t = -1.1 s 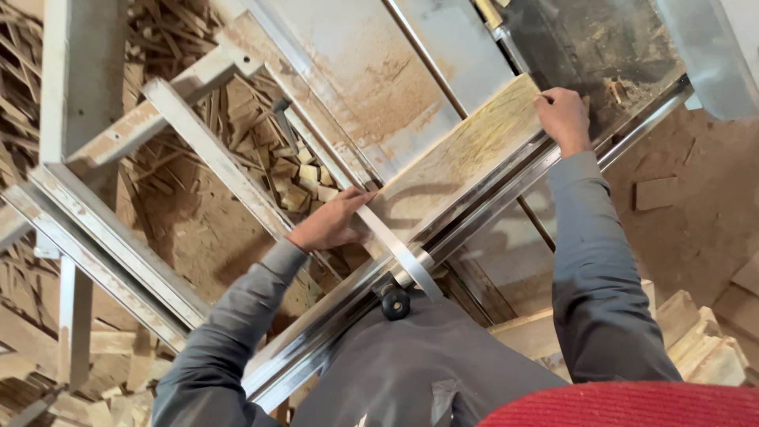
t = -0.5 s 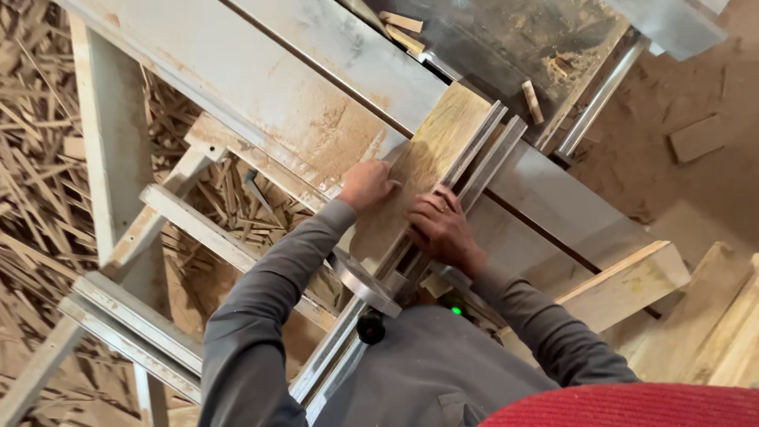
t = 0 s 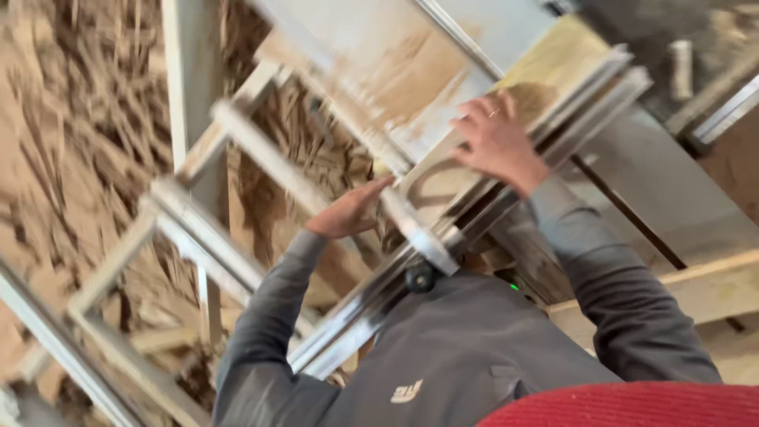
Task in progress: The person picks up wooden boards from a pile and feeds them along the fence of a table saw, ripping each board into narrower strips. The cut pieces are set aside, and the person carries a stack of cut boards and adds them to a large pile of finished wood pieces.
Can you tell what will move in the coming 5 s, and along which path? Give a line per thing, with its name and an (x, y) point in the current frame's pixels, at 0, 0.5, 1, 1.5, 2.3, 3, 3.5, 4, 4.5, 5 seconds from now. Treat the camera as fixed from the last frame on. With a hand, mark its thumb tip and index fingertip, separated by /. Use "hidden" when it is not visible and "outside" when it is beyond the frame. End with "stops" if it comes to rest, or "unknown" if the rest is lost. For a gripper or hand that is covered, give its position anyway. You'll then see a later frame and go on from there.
pale wooden board: (498, 128) (494, 130) (500, 131) (503, 129) (477, 97) (395, 23) (406, 32) (455, 91) outside (531, 96)
sliding saw table with crosscut fence: (474, 202) (473, 200) (478, 203) (476, 199) (463, 151) (383, 77) (402, 88) (473, 147) (507, 192) (507, 192)
left hand: (383, 218)/(395, 172) (406, 223)/(409, 175) (406, 218)/(412, 175) (387, 194)/(411, 170) (454, 109)/(443, 90) (391, 34)/(376, 13) (404, 40)/(390, 20) (463, 83)/(444, 60) (554, 69)/(568, 40) (473, 113)/(488, 89)
right hand: (453, 155)/(456, 124) (460, 163)/(466, 121) (467, 158)/(471, 116) (469, 153)/(472, 110) (428, 170)/(441, 163) (359, 85)/(369, 90) (372, 97)/(380, 99) (431, 154)/(437, 155) (578, 85)/(625, 34) (548, 117)/(540, 87)

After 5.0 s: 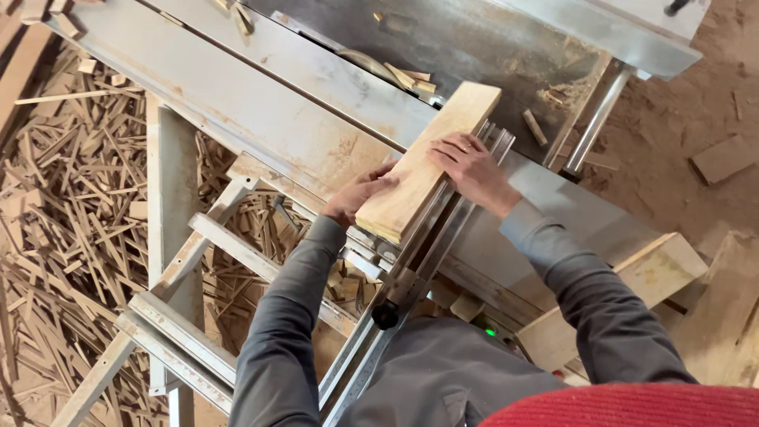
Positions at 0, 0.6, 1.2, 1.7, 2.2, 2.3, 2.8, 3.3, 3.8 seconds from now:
pale wooden board: (429, 160) (429, 184) (430, 183) (430, 184) (432, 184) (434, 188) (419, 188) (412, 183) (394, 172)
sliding saw table with crosscut fence: (432, 225) (432, 225) (432, 225) (430, 233) (429, 236) (434, 240) (421, 235) (414, 238) (407, 224)
left hand: (393, 180)/(402, 164) (395, 226)/(396, 196) (392, 239)/(384, 216) (399, 225)/(391, 215) (417, 213)/(400, 194) (417, 212)/(399, 195) (405, 217)/(390, 197) (394, 210)/(378, 190) (382, 193)/(374, 182)
right hand: (446, 171)/(430, 151) (458, 123)/(467, 108) (456, 125)/(468, 110) (464, 116)/(468, 109) (464, 127)/(472, 102) (439, 173)/(449, 143) (398, 249)/(402, 246) (394, 243)/(396, 241) (380, 230)/(382, 227)

